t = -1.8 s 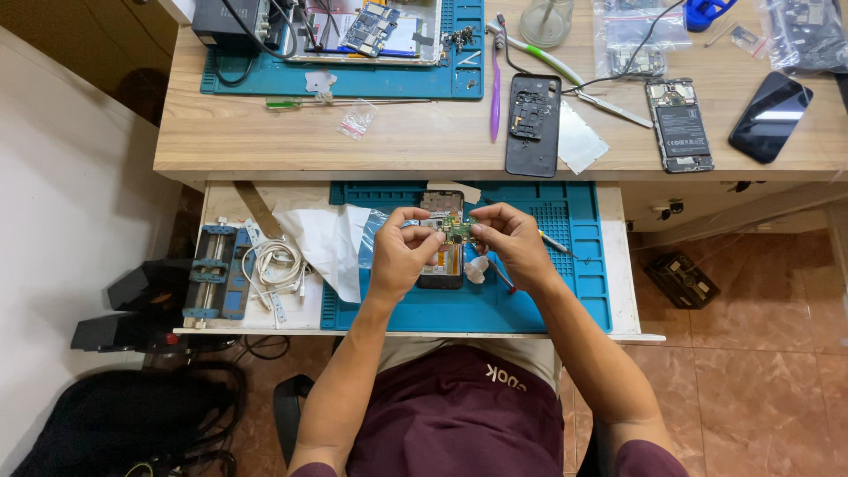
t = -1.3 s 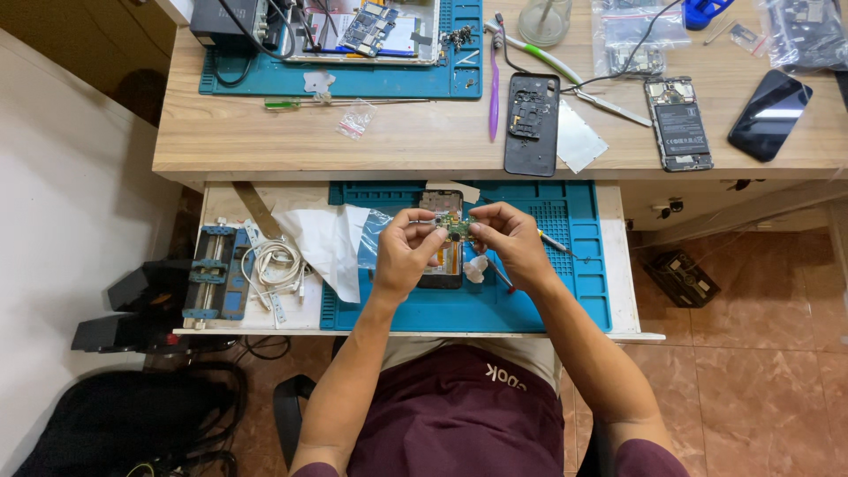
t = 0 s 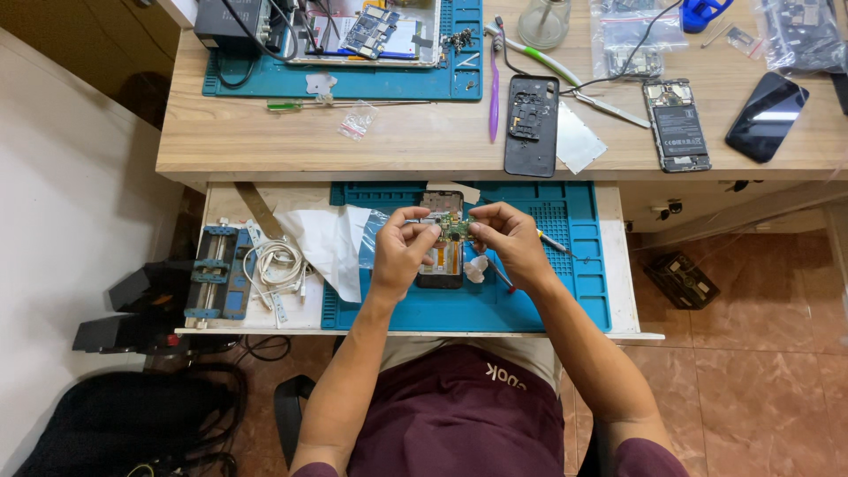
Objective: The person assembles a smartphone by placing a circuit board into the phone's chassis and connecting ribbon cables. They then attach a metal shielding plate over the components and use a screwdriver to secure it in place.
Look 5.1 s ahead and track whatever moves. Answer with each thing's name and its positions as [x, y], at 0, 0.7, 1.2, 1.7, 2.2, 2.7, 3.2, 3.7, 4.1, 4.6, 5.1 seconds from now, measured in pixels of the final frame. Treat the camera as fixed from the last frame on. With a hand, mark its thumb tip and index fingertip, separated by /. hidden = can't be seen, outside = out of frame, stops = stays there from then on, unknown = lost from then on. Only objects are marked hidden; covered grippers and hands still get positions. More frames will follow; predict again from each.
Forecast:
green circuit board: [453, 229] [450, 230] [449, 224] [449, 224] [467, 214] [473, 217] [472, 217] [467, 221] [465, 210] [467, 177] [469, 171]
phone chassis with orange ribbon cables: [441, 252] [441, 252] [441, 252] [441, 252] [441, 252] [441, 252] [444, 244] [447, 247] [445, 224] [446, 197] [445, 192]
left hand: [436, 229]/[431, 213] [442, 234]/[434, 212] [435, 232]/[429, 210] [426, 222]/[429, 207] [405, 223]/[408, 217] [442, 219]/[417, 207] [423, 229]/[412, 210] [432, 226]/[432, 219] [431, 200]/[442, 187] [441, 190]/[452, 175] [444, 200]/[446, 168]
right hand: [471, 227]/[470, 211] [468, 230]/[466, 214] [469, 235]/[467, 210] [472, 233]/[472, 211] [483, 226]/[484, 202] [482, 231]/[485, 219] [483, 230]/[486, 222] [479, 233]/[480, 223] [484, 220]/[479, 209] [485, 189]/[480, 176] [487, 187]/[486, 173]

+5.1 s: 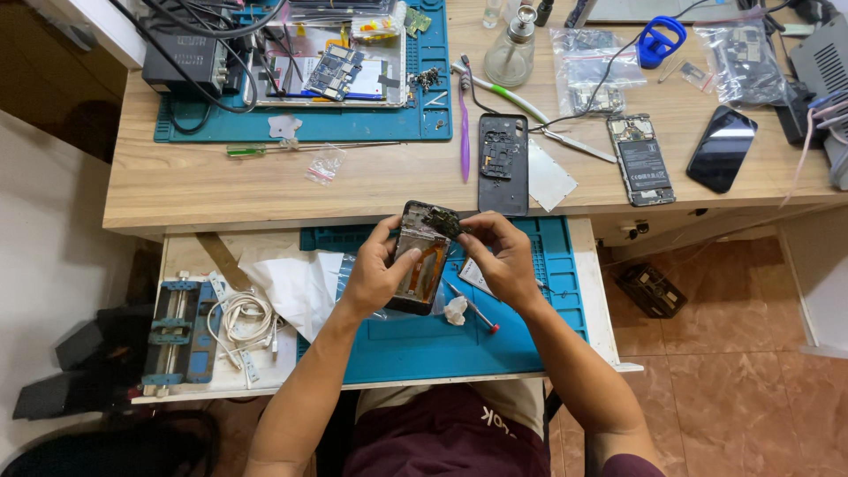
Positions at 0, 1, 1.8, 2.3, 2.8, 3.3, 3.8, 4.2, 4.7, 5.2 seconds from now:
green circuit board: [443, 221] [444, 232] [435, 232] [433, 233] [433, 235] [437, 234] [442, 236] [442, 239] [430, 245] [429, 251]
phone chassis with orange ribbon cables: [420, 260] [425, 267] [425, 273] [426, 274] [427, 276] [430, 276] [433, 277] [430, 283] [426, 287] [425, 292]
left hand: [418, 252]/[419, 219] [420, 256]/[439, 248] [426, 260]/[447, 256] [427, 261]/[447, 256] [426, 264]/[445, 255] [429, 264]/[447, 252] [425, 275]/[437, 274] [413, 227]/[423, 219] [412, 237]/[425, 238] [414, 244]/[426, 243]
right hand: [462, 236]/[460, 222] [466, 238]/[461, 233] [452, 241]/[449, 230] [455, 236]/[452, 226] [456, 234]/[456, 217] [455, 237]/[453, 214] [452, 240]/[452, 220] [452, 245]/[450, 228] [449, 249]/[447, 219] [447, 253]/[446, 223]

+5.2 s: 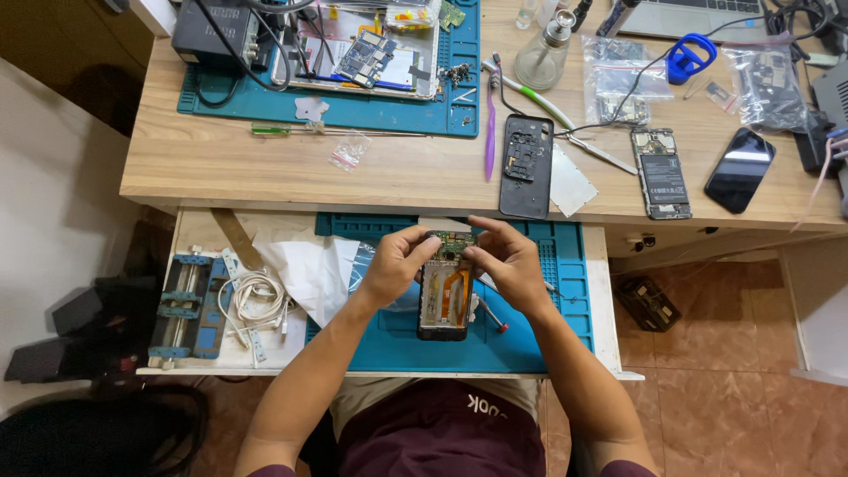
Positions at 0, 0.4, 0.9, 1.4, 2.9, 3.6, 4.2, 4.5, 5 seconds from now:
green circuit board: [450, 246] [448, 243] [450, 245] [448, 255] [455, 270] [449, 242] stops
left hand: [437, 238]/[449, 238] [438, 240]/[448, 231] [427, 233]/[447, 234] [432, 238]/[449, 244] [442, 270]/[451, 265] [427, 242]/[450, 239] [411, 226]/[452, 225] [403, 221]/[452, 228] [409, 227]/[452, 222]
right hand: [468, 249]/[470, 220] [469, 244]/[469, 221] [468, 246]/[467, 222] [465, 249]/[459, 242] [466, 276]/[459, 263] [469, 252]/[464, 242] [477, 241]/[468, 229] [476, 243]/[466, 232] [471, 247]/[465, 230]

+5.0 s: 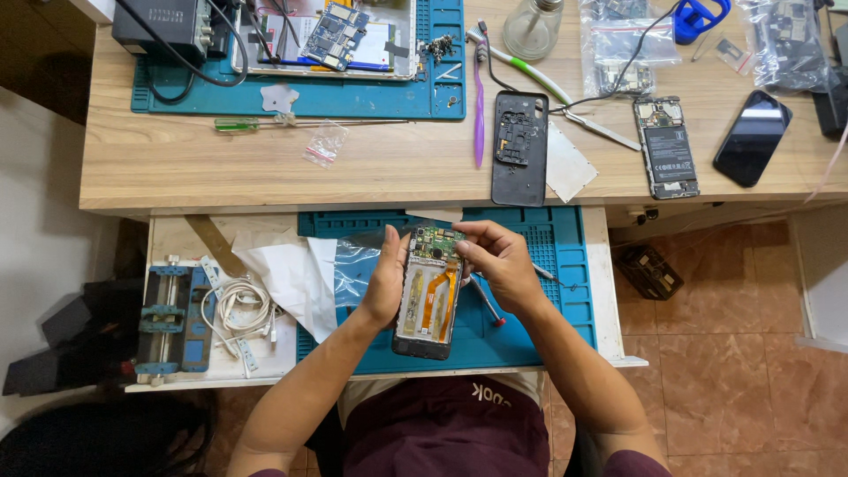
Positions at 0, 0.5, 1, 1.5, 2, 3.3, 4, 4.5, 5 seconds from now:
green circuit board: [436, 244] [429, 238] [430, 238] [431, 238] [430, 237] [418, 234] stops
left hand: [392, 231]/[440, 219] [376, 220]/[440, 221] [378, 220]/[436, 223] [378, 223]/[432, 224] [375, 220]/[439, 223] [381, 225]/[419, 208] [381, 225]/[423, 213] [382, 228]/[422, 216] [380, 233]/[410, 213]
right hand: [462, 243]/[455, 224] [471, 241]/[463, 215] [471, 242]/[462, 224] [472, 244]/[462, 230] [471, 246]/[461, 233] [442, 272]/[436, 264] [445, 273]/[435, 266] [446, 271]/[435, 263] [465, 252]/[459, 228]

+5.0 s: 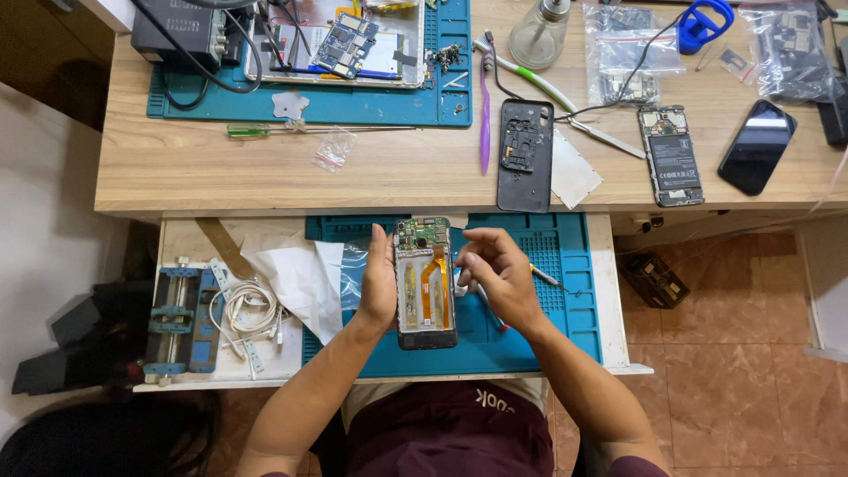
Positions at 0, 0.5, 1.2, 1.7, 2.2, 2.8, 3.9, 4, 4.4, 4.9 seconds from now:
green circuit board: [423, 235] [420, 232] [428, 241] [419, 231] [429, 241] [409, 221] [414, 313] [413, 314] [412, 321] [412, 327]
phone chassis with orange ribbon cables: [425, 284] [426, 280] [431, 285] [425, 279] [433, 284] [438, 256] [459, 306] [458, 306] [456, 312] [455, 317]
left hand: [386, 236]/[416, 218] [388, 241]/[416, 220] [389, 242]/[420, 221] [380, 236]/[413, 214] [384, 241]/[418, 218] [367, 236]/[419, 214] [432, 277]/[441, 283] [431, 279]/[440, 284] [426, 285]/[436, 289] [424, 293]/[431, 299]
right hand: [470, 256]/[465, 232] [453, 267]/[452, 250] [459, 262]/[455, 265] [460, 258]/[449, 256] [455, 267]/[456, 264] [472, 252]/[461, 230] [474, 272]/[462, 272] [472, 273]/[461, 273] [471, 277]/[460, 278] [469, 283]/[456, 280]

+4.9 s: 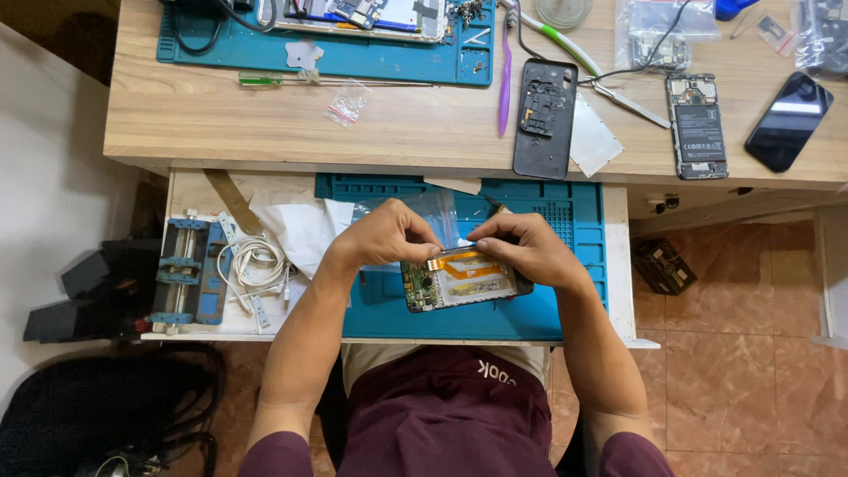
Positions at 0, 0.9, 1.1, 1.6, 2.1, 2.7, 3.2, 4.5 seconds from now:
green circuit board: [420, 285] [418, 281] [418, 278] [411, 272] [408, 273] [399, 266] [394, 225] [462, 191]
phone chassis with orange ribbon cables: [465, 277] [464, 274] [464, 271] [458, 264] [454, 263] [449, 254] [444, 233] [453, 235]
left hand: [435, 251]/[442, 258] [441, 247]/[439, 257] [442, 244]/[440, 254] [453, 234]/[457, 240] [455, 231]/[458, 240] [446, 223]/[450, 231] [389, 173]/[439, 166] [405, 198]/[462, 178]
right hand: [480, 244]/[468, 241] [479, 241]/[470, 238] [479, 241]/[470, 237] [476, 233]/[465, 225] [487, 215]/[465, 217] [502, 205]/[475, 205] [505, 207]/[483, 202] [484, 213]/[482, 201]

